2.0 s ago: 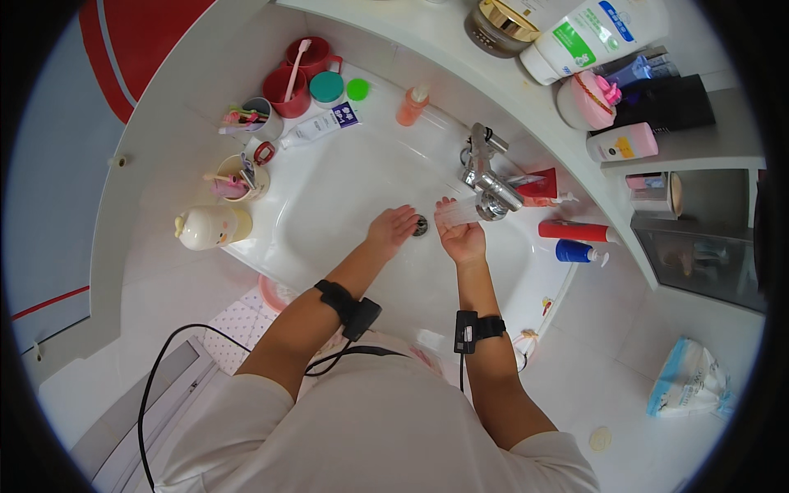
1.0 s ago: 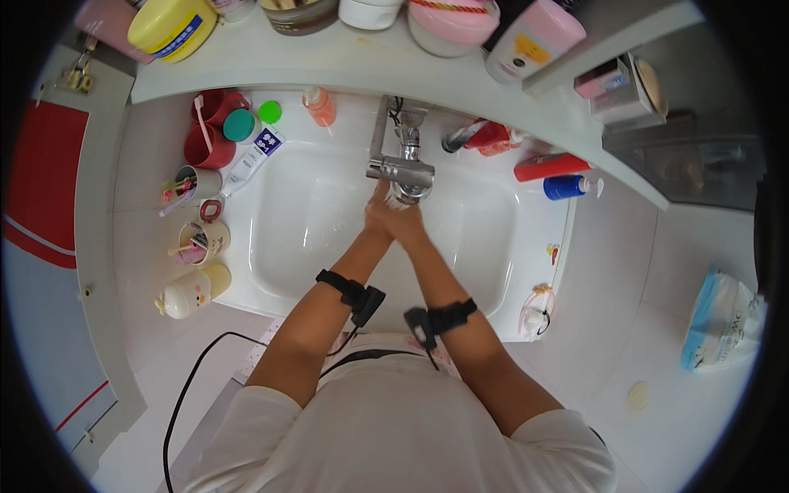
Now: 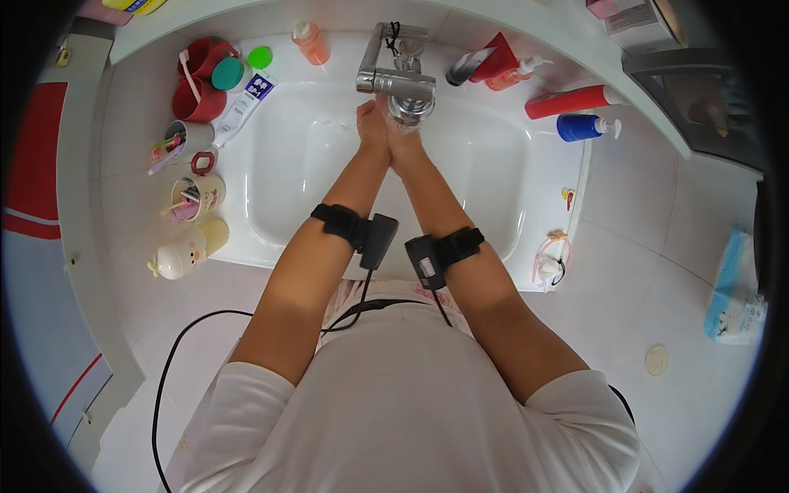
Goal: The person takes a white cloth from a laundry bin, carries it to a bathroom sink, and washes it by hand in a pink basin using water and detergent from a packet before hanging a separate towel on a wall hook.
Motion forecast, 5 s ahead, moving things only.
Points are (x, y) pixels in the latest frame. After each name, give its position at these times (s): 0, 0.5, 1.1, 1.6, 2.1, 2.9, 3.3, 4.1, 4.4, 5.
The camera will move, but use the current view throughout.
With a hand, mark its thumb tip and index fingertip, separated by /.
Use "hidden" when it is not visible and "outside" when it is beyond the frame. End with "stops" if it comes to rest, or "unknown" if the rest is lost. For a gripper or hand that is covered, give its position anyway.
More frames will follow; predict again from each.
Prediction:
left hand: (382, 99)/(386, 100) (369, 109)/(381, 115) (391, 120)/(406, 125) (396, 114)/(406, 117) (398, 111)/(401, 109) (389, 114)/(402, 111) (387, 101)/(390, 109) (370, 146)/(379, 146) (335, 147)/(345, 142) (383, 95)/(385, 95)
right hand: (379, 105)/(371, 104) (382, 116)/(378, 116) (396, 98)/(378, 102) (386, 98)/(374, 98) (388, 114)/(373, 115) (375, 121)/(380, 114) (471, 157)/(471, 146) (424, 150)/(423, 144) (371, 93)/(365, 100) (419, 148)/(413, 141)

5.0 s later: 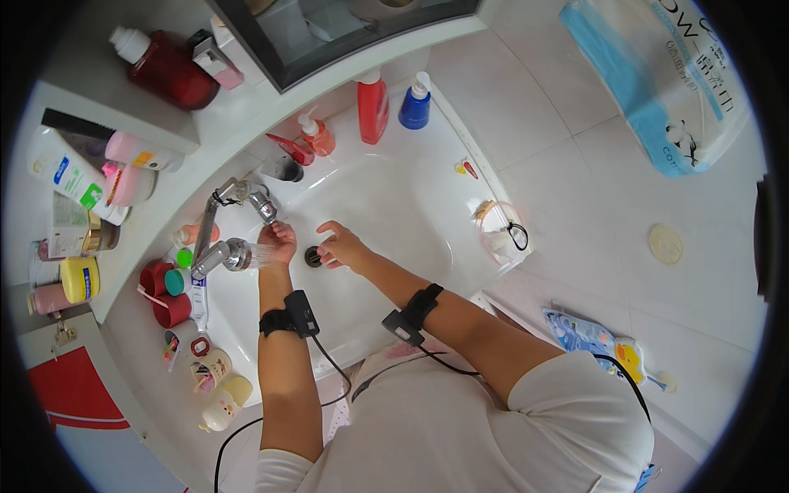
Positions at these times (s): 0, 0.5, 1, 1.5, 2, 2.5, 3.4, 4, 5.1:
blue hand towel with yellow duck: (598, 343) (598, 343) (598, 343) (598, 343) (598, 343) (598, 343) (598, 343) (595, 320) (598, 440)
left hand: (269, 224)/(269, 224) (267, 263)/(274, 253) (260, 266)/(266, 255) (272, 234)/(285, 216) (311, 279)/(304, 266) (310, 376)/(306, 350) (373, 446)/(385, 429) (557, 328)/(554, 314) (567, 404)/(581, 383)
right hand: (319, 240)/(316, 236) (257, 231)/(252, 240) (272, 220)/(268, 229) (307, 214)/(309, 207) (300, 243)/(282, 238) (371, 299)/(356, 290) (546, 420)/(547, 403) (586, 416)/(589, 403) (565, 409)/(578, 387)

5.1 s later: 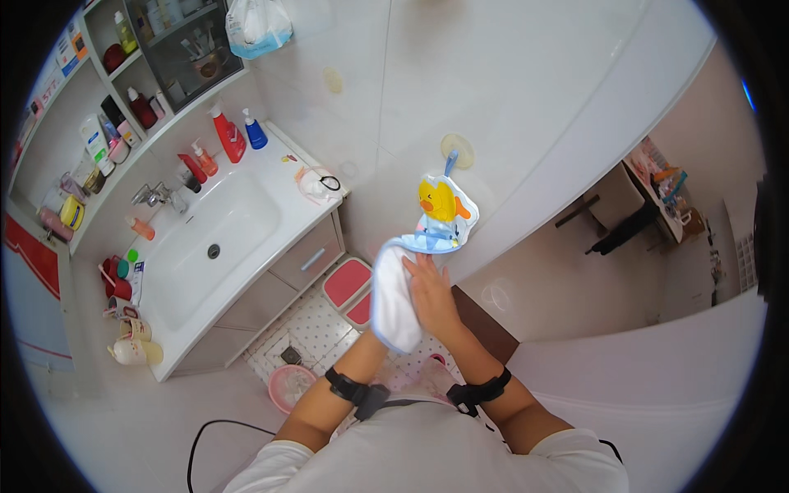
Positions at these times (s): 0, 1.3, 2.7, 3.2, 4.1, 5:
blue hand towel with yellow duck: (417, 256) (351, 260) (374, 273) (383, 288) (332, 337) (380, 289)
left hand: (393, 270)/(403, 248) (396, 249)/(406, 223) (389, 186)/(393, 176) (343, 159)/(351, 151) (315, 184)/(322, 182) (396, 319)/(395, 313)
right hand: (411, 287)/(410, 259) (406, 246)/(393, 220) (379, 248)/(372, 238) (380, 291)/(367, 284) (327, 334)/(349, 318) (413, 214)/(402, 211)

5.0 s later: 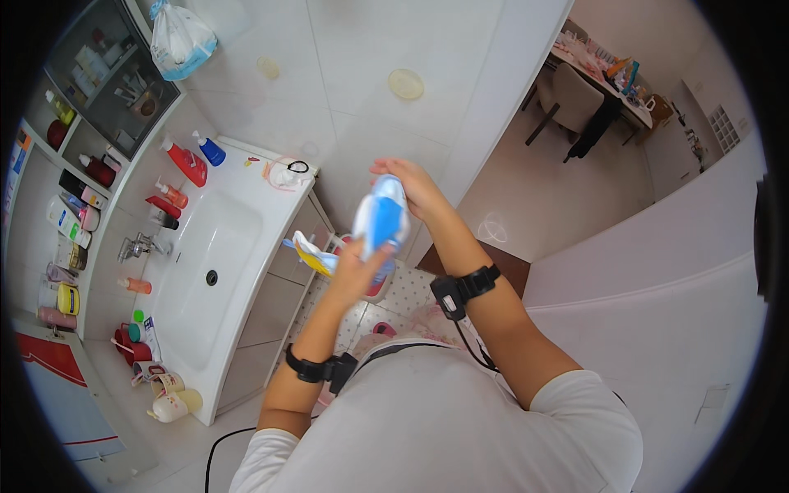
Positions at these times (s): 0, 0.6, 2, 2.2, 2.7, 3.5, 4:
blue hand towel with yellow duck: (374, 228) (409, 258) (415, 257) (392, 246) (404, 184) (401, 168) (402, 170)
left hand: (401, 260)/(399, 256) (402, 267)/(395, 250) (393, 212)/(386, 209) (407, 199)/(402, 195) (394, 137)/(392, 136) (402, 101)/(400, 93) (401, 113)/(393, 96)
right hand: (387, 158)/(376, 160) (401, 151)/(390, 152) (403, 208)/(405, 203) (411, 186)/(410, 185) (410, 143)/(410, 146) (431, 142)/(432, 144) (459, 219)/(459, 217)

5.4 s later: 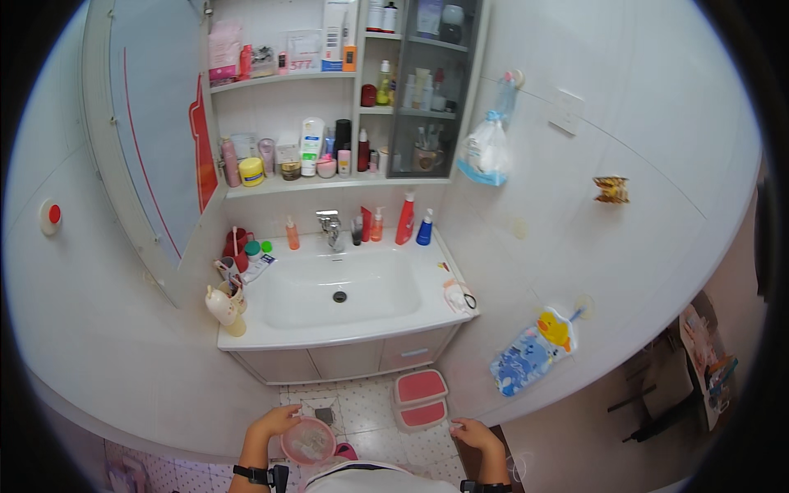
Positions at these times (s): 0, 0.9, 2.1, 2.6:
left hand: (302, 422)/(300, 409) (270, 356)/(267, 351) (293, 343)/(286, 341) (323, 293)/(319, 292)
right hand: (449, 428)/(452, 418) (385, 292)/(386, 289) (384, 288)/(384, 287) (371, 279)/(369, 276)

